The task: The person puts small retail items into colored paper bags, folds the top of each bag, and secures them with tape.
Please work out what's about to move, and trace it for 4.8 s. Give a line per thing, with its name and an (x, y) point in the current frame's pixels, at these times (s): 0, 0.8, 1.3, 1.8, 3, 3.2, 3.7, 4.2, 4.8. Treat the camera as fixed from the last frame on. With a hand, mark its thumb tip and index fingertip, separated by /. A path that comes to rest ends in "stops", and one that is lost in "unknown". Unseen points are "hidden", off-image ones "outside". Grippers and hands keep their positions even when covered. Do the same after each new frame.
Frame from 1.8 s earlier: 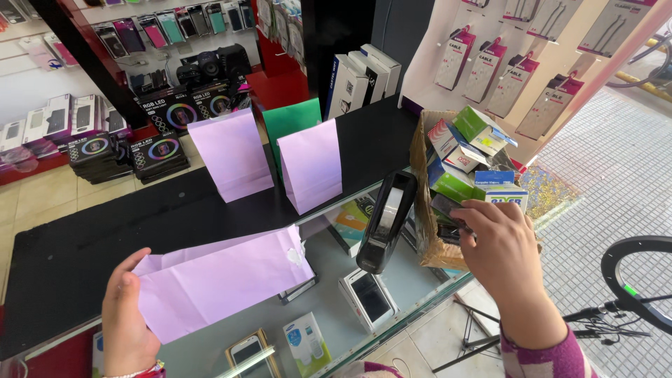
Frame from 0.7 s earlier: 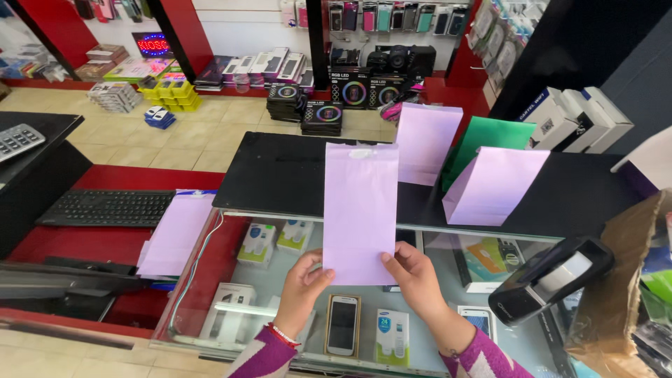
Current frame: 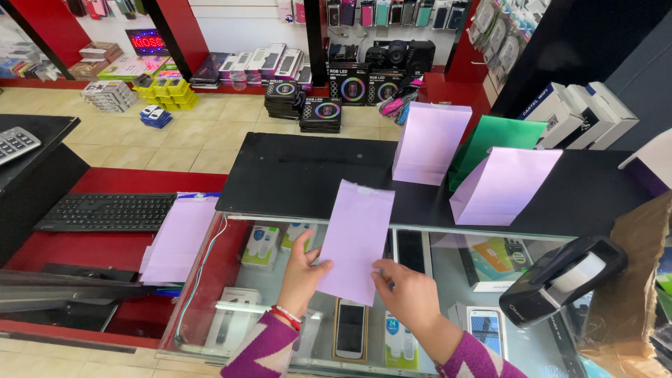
lilac paper bag: (356, 242) (373, 276) (371, 278) (362, 280) (187, 231) (183, 226) (180, 239) stops
lilac paper bag: (430, 144) (430, 144) (430, 144) (430, 144) (430, 144) (430, 144) (430, 144) (410, 148) (353, 216)
left hand: (332, 262)/(314, 232) (356, 272)/(356, 244) (362, 281)/(352, 248) (345, 280)/(329, 256) (156, 249)/(154, 243) (181, 227)/(181, 220) (383, 193)/(384, 186) (387, 175)/(387, 162) (320, 238)/(329, 238)
right hand: (376, 276)/(376, 270) (360, 289)/(352, 259) (380, 276)/(386, 241) (379, 275)/(390, 238) (305, 307)/(288, 290) (301, 308)/(286, 292) (393, 281)/(384, 275) (408, 281)/(398, 277) (403, 280)/(397, 275)

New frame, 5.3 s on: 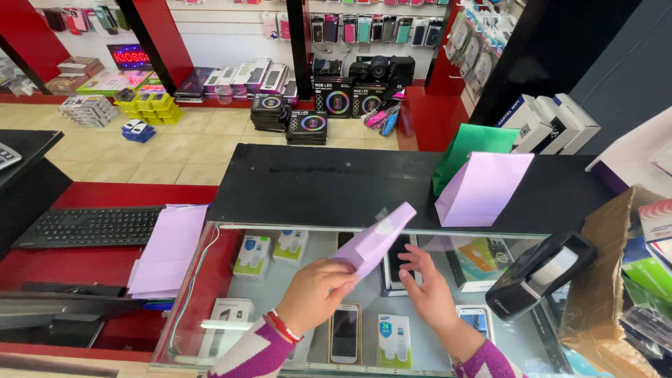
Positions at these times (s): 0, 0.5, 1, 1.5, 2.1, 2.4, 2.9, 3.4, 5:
lilac paper bag: (373, 243) (381, 271) (386, 267) (383, 265) (387, 277) (384, 275) (385, 281) (384, 280) (377, 240)
left hand: (352, 283)/(359, 278) (350, 288)/(345, 297) (403, 317)/(395, 314) (421, 319)/(419, 324) (386, 291)/(389, 266) (362, 254)/(333, 212) (354, 247)/(321, 211) (346, 247)/(324, 216) (332, 220)/(311, 188)
right hand: (402, 273)/(406, 250) (443, 281)/(430, 269) (429, 321)/(418, 313) (429, 322)/(418, 312) (426, 328)/(416, 317) (414, 339)/(408, 322) (415, 337)/(409, 329) (412, 337)/(421, 340) (449, 275)/(439, 275)

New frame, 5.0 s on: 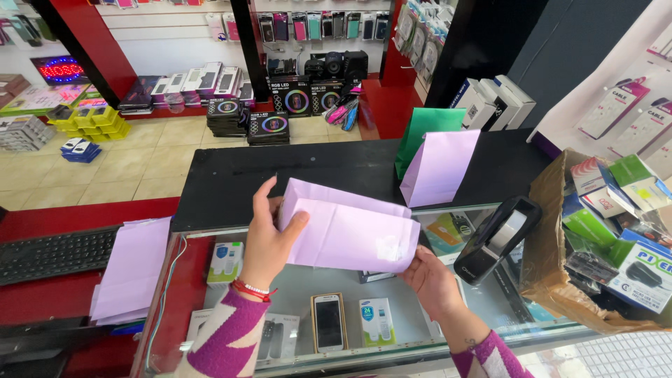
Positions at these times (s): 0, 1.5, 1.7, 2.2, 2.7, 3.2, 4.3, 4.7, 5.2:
lilac paper bag: (348, 228) (368, 218) (380, 231) (367, 258) (326, 242) (345, 248) (331, 248) (329, 249) (330, 256)
left hand: (300, 212)/(275, 184) (312, 211)/(301, 195) (333, 237)/(299, 200) (353, 281)/(336, 244) (295, 250)/(255, 226) (316, 255)/(289, 235) (298, 262)/(299, 221) (300, 266)/(299, 231) (315, 285)/(290, 239)
right hand: (418, 252)/(410, 253) (588, 282)/(626, 243) (507, 266)/(515, 242) (357, 267)/(354, 264) (356, 247)/(343, 220) (334, 278)/(325, 277) (327, 285)/(321, 255) (339, 263)/(350, 231) (368, 276)/(360, 239)

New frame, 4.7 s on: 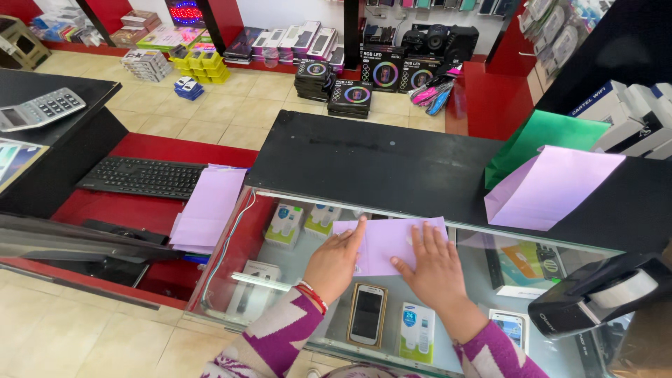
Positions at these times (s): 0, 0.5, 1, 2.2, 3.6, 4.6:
lilac paper bag: (388, 246) (389, 253) (375, 253) (226, 172) (202, 207) (202, 207)
left hand: (355, 254)/(363, 219) (366, 279)/(352, 225) (354, 266)/(352, 233) (188, 217)/(147, 189) (175, 246)/(174, 234) (228, 271)/(239, 269)
right hand: (395, 262)/(415, 232) (424, 285)/(425, 244) (430, 285)/(421, 254) (382, 276)/(380, 250) (370, 281)/(364, 282) (221, 280)/(223, 275)

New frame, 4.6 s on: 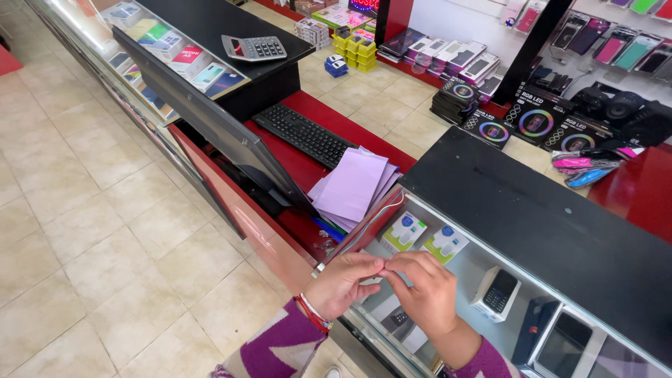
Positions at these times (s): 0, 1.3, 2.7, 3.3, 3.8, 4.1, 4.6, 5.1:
lilac paper bag: outside outside outside outside outside outside outside (630, 341)
left hand: (383, 259)/(390, 262) (331, 225)/(329, 235) (321, 230)/(322, 228) (315, 235)/(331, 223) (331, 226)/(332, 227) (399, 254)/(408, 250) (567, 373)/outside (597, 322)/(604, 301)
right hand: (382, 267)/(387, 264) (365, 267)/(367, 237) (408, 284)/(396, 277) (410, 286)/(397, 279) (411, 285)/(399, 279) (499, 270)/(497, 255) outside outside

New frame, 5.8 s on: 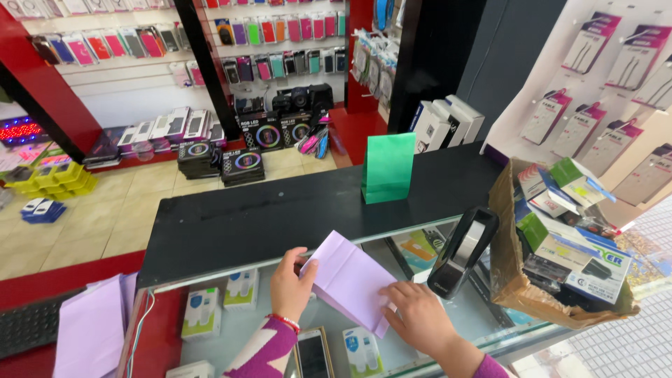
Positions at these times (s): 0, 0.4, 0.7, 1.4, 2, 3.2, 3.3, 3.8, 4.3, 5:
left hand: (312, 264)/(305, 251) (314, 269)/(310, 271) (313, 269)/(311, 271) (387, 315)/(389, 295) (385, 311)/(388, 294) (385, 314)/(390, 294) (385, 314)/(391, 293) (382, 312)/(395, 303) (386, 289)/(392, 296) (389, 317)/(389, 327)
right hand: (387, 312)/(379, 297) (382, 320)/(395, 292) (380, 326)/(398, 307) (385, 326)/(400, 308) (391, 315)/(399, 307) (394, 323)/(396, 317) (396, 323)/(397, 318) (403, 322)/(392, 313) (413, 320)/(395, 306) (400, 335)/(390, 321)

